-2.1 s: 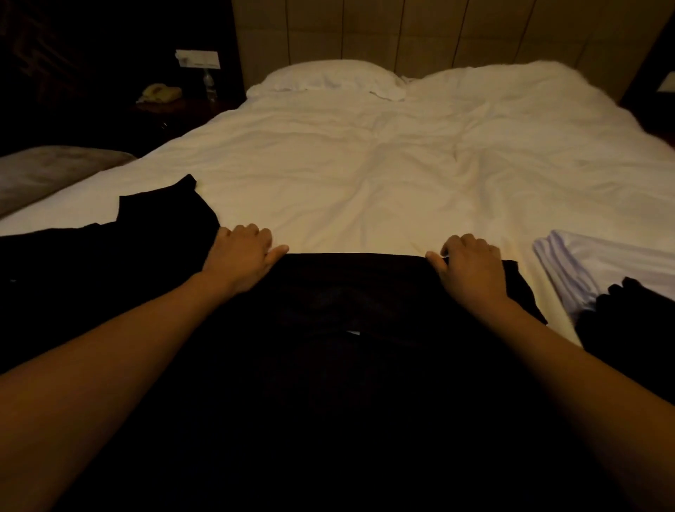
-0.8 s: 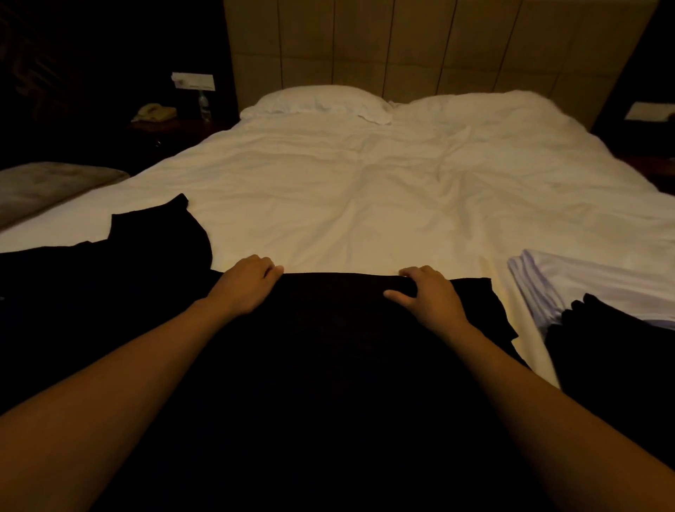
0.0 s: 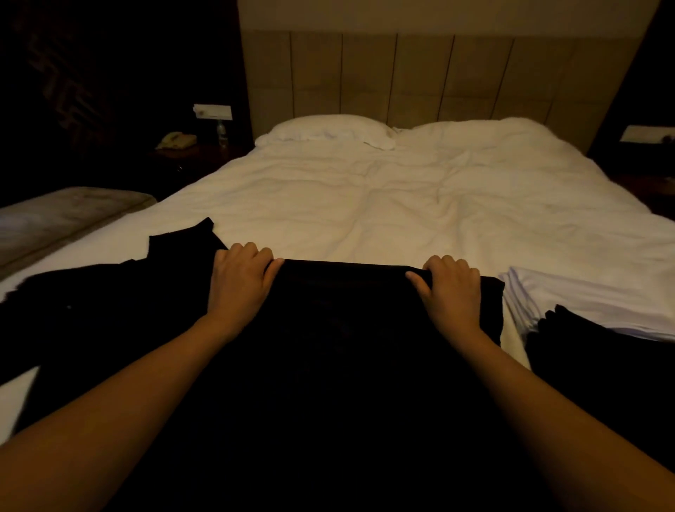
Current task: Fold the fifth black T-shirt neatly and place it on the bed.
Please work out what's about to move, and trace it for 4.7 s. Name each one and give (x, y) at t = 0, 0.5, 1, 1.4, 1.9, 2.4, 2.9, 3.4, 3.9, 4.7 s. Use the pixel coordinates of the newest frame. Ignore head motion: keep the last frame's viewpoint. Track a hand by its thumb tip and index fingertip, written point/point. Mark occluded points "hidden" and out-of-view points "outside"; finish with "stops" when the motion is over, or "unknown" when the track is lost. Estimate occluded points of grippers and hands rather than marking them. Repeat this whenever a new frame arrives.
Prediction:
black T-shirt: (346, 389) (338, 476) outside outside outside outside outside (342, 502) outside outside
left hand: (277, 258)/(261, 271) (253, 325)/(239, 332) outside/(218, 504) (187, 464)/(208, 454) (136, 454)/(180, 432) (125, 421)/(161, 409) (149, 362)/(186, 377) (162, 357)/(183, 362) (156, 407)/(165, 376) (231, 481)/(235, 427)
right hand: (411, 269)/(430, 276) (444, 333)/(454, 340) (470, 501)/(461, 481) (501, 446)/(489, 433) (517, 473)/(504, 447) (524, 414)/(510, 409) (491, 382)/(485, 398) (491, 372)/(484, 352) (511, 414)/(501, 379) (418, 493)/(419, 435)

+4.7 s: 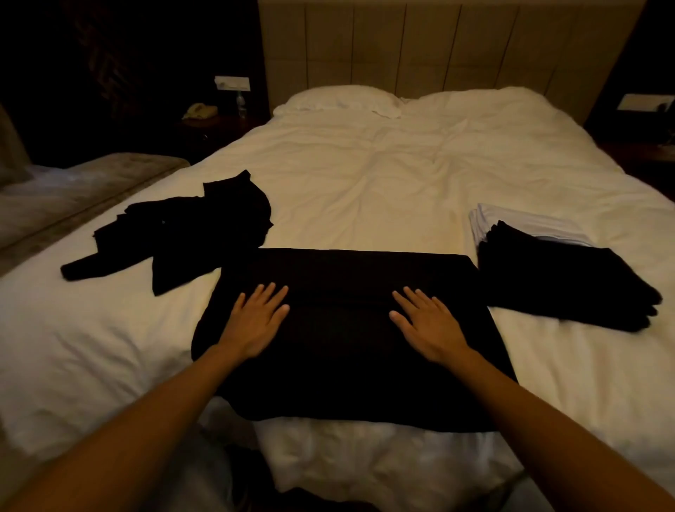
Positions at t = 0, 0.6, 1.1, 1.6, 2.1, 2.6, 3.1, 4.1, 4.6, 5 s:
black T-shirt: (350, 336) (359, 341) (354, 331) (348, 300) (351, 302) (346, 323) (348, 325) (336, 328) (341, 327) (333, 330)
left hand: (284, 304)/(283, 284) (303, 255)/(295, 244) (312, 243)/(288, 260) (318, 210)/(296, 214) (302, 228)/(283, 227) (285, 323)/(274, 316) (327, 329)/(323, 328) (483, 301)/(471, 289) (491, 287)/(478, 294) (505, 304)/(498, 302)
right hand: (391, 310)/(396, 290) (396, 260)/(409, 250) (388, 260)/(412, 261) (394, 222)/(421, 221) (407, 239)/(430, 246) (420, 343)/(421, 337) (453, 349)/(448, 349) (512, 353)/(508, 353) (502, 343)/(502, 349) (516, 347)/(521, 343)

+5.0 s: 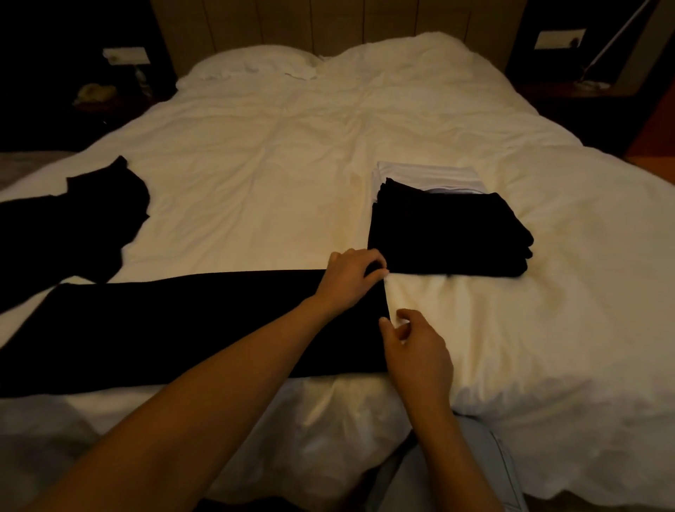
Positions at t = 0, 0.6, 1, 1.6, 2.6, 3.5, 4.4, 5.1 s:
black T-shirt: (200, 329) (226, 328) (226, 328) (202, 322) (196, 327) (196, 327) (199, 324) (138, 336)
left hand: (386, 269)/(383, 267) (200, 332)/(205, 305) (51, 359)/(40, 344) (4, 364)/outside outside (239, 300)/(232, 276) (222, 292)/(237, 280) (43, 291)/(97, 278)
right hand: (386, 315)/(398, 309) (268, 346)/(287, 323) (116, 350)/(144, 318) (48, 289)/(79, 295) (77, 285)/(85, 276) (331, 310)/(364, 287) (267, 227)/(273, 221) (45, 284)/(67, 279)

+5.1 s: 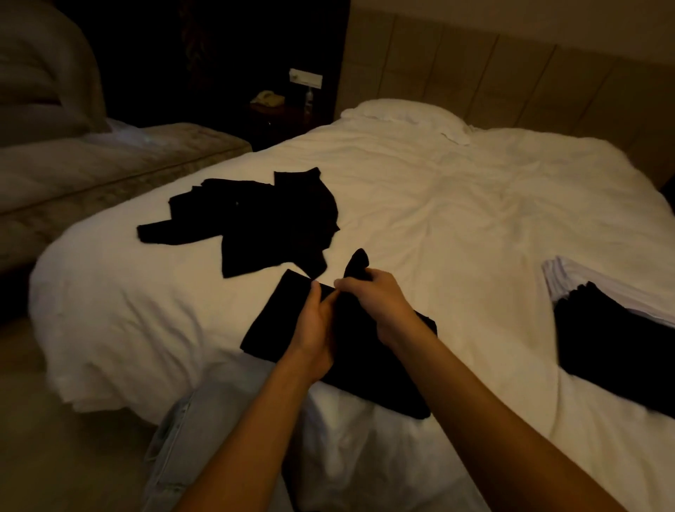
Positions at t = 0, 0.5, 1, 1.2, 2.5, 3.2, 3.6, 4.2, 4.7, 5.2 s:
black T-shirt: (353, 343) (357, 340) (351, 338) (350, 339) (343, 342) (418, 341) (422, 355) (417, 355) (434, 358) (623, 370)
left hand: (325, 283)/(363, 288) (275, 280)/(308, 286) (277, 281)/(296, 298) (289, 293)/(296, 302) (291, 300)/(290, 306) (361, 317)/(364, 299) (406, 322)/(396, 295) (376, 316)/(358, 296) (404, 333)/(401, 327) (584, 332)/(583, 315)
right hand: (334, 279)/(340, 279) (289, 294)/(296, 287) (305, 299)/(299, 296) (302, 297)/(292, 295) (389, 330)/(388, 333) (478, 340)/(483, 324) (462, 339)/(478, 311) (476, 362)/(494, 345) (497, 373)/(493, 357) outside

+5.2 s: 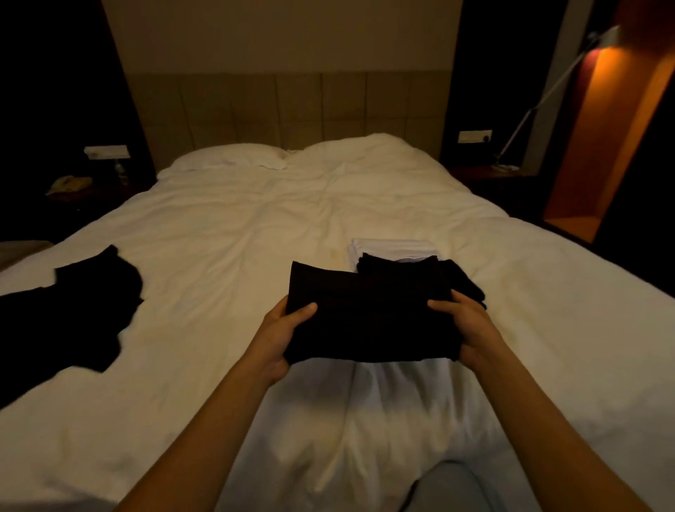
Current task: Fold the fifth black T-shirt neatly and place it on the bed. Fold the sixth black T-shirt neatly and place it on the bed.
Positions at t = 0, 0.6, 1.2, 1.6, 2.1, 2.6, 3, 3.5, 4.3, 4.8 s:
black T-shirt: (374, 317) (428, 257) (426, 279) (417, 286) stops
black T-shirt: (58, 327) (58, 327) (58, 327) (58, 327) (58, 327) (58, 327) (58, 327) (58, 327) (89, 354) (106, 350)
left hand: (318, 306)/(317, 292) (383, 254)/(380, 249) (384, 261)/(366, 237) (395, 282)/(385, 265) (389, 295)/(377, 274) (262, 284)/(246, 251) (47, 346)/(33, 317) (6, 347)/outside (13, 343)/outside outside/(10, 353)
right hand: (423, 303)/(421, 285) (467, 257)/(463, 253) (452, 261)/(463, 246) (424, 283)/(430, 271) (426, 286)/(432, 274) (313, 272)/(325, 247) (118, 318)/(141, 288) (67, 328)/(86, 304) (72, 326)/(84, 328) (127, 302)/(118, 316)

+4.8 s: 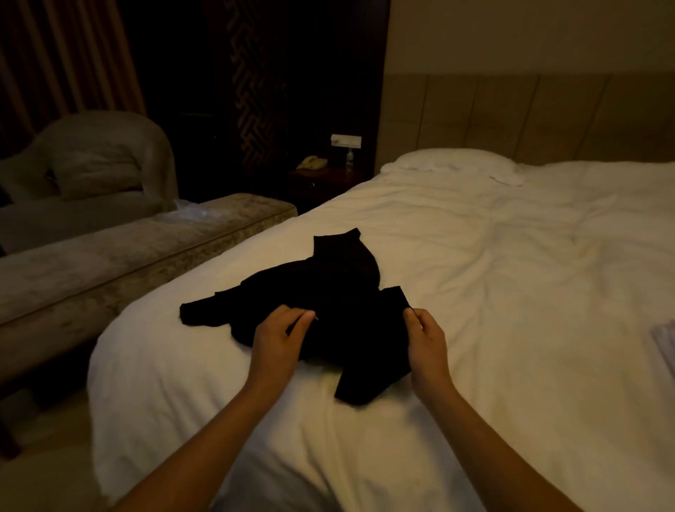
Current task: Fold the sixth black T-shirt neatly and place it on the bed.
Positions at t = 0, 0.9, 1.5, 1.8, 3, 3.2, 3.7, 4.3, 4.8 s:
black T-shirt: (337, 327) (412, 348) (640, 328) outside outside outside outside (620, 267) outside
left hand: (307, 315)/(314, 321) outside unknown
right hand: (407, 309)/(395, 320) (634, 325)/(597, 273) unknown

